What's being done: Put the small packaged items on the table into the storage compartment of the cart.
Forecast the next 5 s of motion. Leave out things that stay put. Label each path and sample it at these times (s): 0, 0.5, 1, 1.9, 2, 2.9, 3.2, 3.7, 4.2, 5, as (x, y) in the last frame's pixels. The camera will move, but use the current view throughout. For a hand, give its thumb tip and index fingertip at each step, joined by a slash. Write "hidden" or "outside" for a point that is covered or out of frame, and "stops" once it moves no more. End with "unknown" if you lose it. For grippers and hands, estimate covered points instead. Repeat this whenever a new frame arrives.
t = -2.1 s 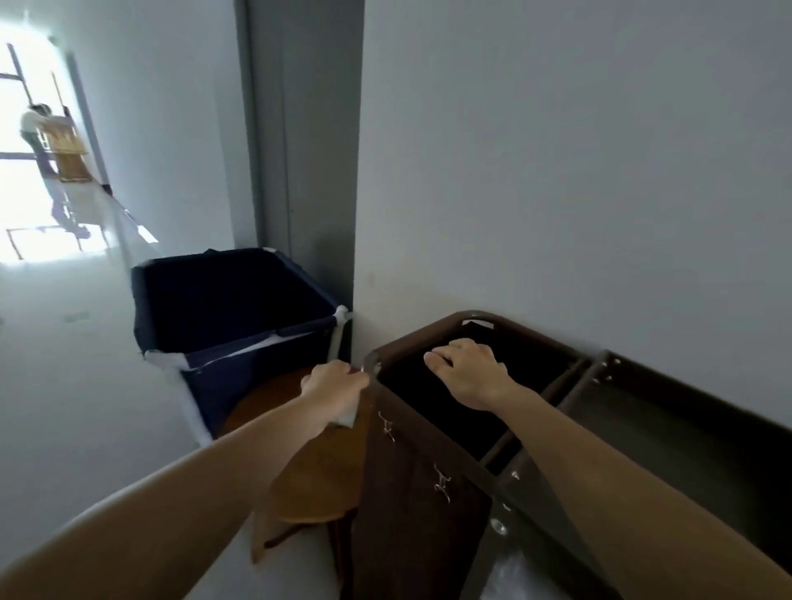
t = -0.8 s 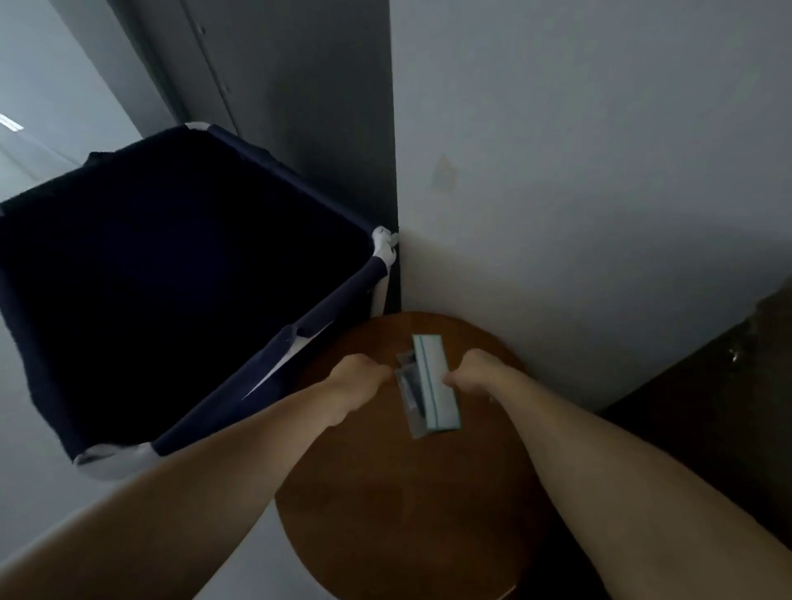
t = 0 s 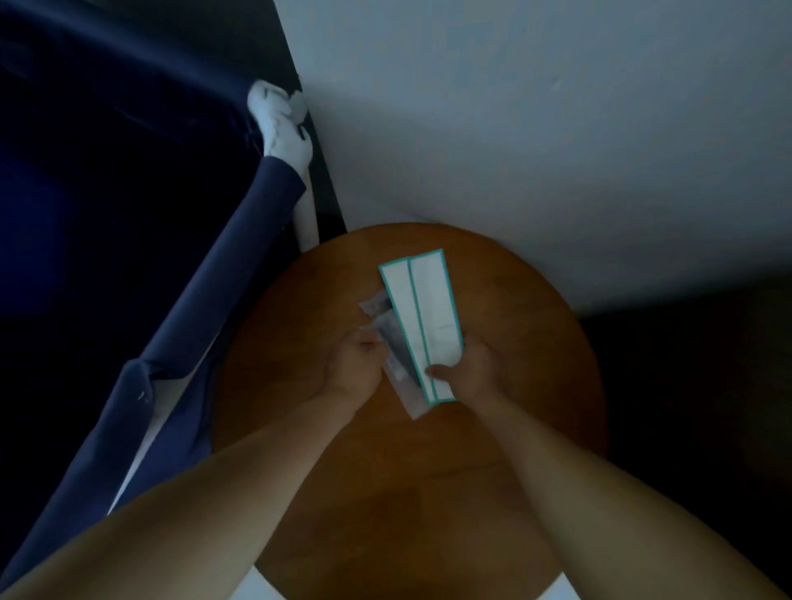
long white packet with teal border: (437, 325) (396, 347) (359, 378) hidden hidden hidden hidden hidden hidden hidden
long white packet with teal border: (410, 327) (410, 327) (430, 337) hidden hidden hidden hidden hidden hidden hidden
left hand: (378, 350)/(385, 342) (389, 341)/(392, 337) (353, 361)/(356, 362) unknown
right hand: (424, 372)/(454, 348) (417, 354)/(423, 361) (425, 356)/(441, 338) unknown

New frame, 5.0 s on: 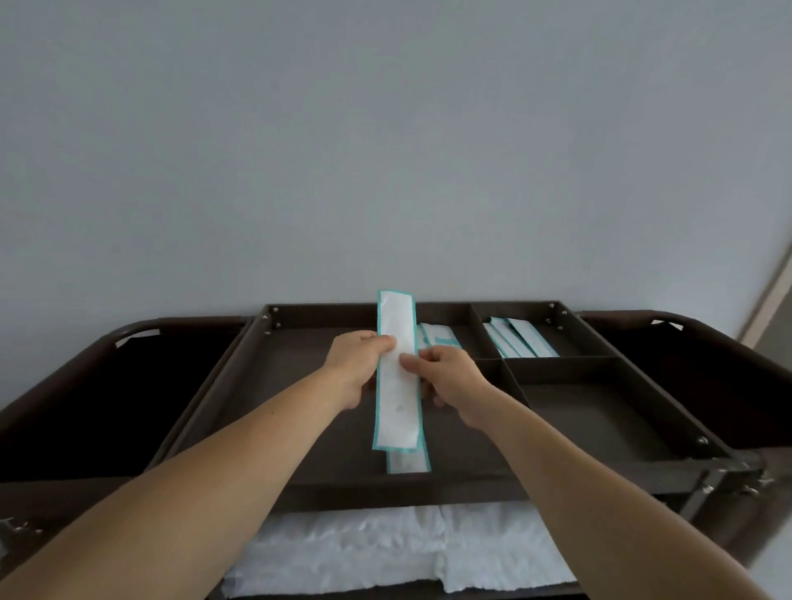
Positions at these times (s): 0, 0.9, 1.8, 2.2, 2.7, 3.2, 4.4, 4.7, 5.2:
long white packet with teal border: (397, 370) (427, 430) stops
left hand: (394, 343)/(395, 349) (345, 359)/(352, 361) (117, 415)/(94, 397) outside outside outside outside outside outside
right hand: (399, 354)/(405, 370) (427, 439)/(449, 443) (200, 413)/(233, 381) outside outside outside outside outside outside/(10, 548)

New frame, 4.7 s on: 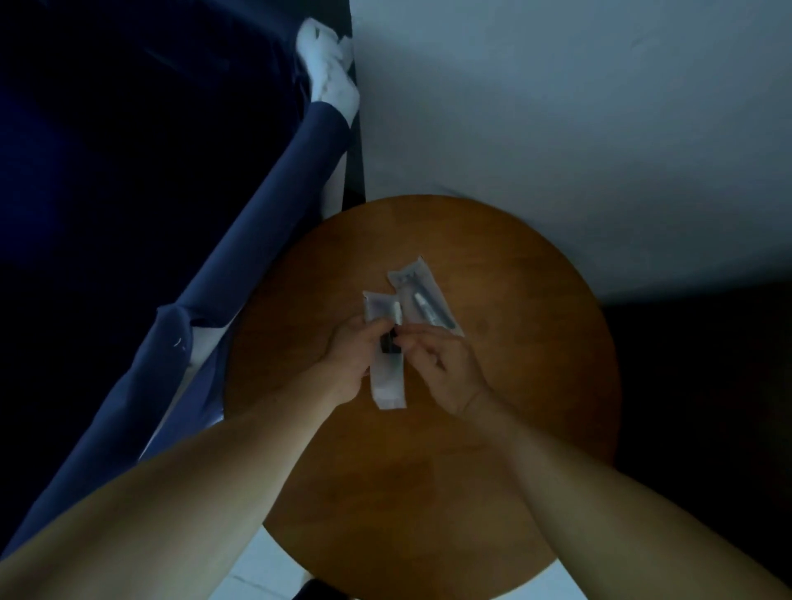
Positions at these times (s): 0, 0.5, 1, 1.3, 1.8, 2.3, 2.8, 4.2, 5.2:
small translucent toiletry packet: (386, 350) (367, 366) (370, 324) (426, 283) hidden hidden hidden hidden hidden
small translucent toiletry packet: (426, 301) (428, 317) (454, 278) (578, 231) hidden hidden hidden hidden hidden
left hand: (390, 322)/(399, 325) (389, 344)/(382, 340) (387, 287)/(370, 267) (467, 223)/(450, 194) unknown
right hand: (407, 344)/(397, 343) (421, 331)/(438, 324) (453, 304)/(451, 284) (636, 220)/(558, 251) unknown

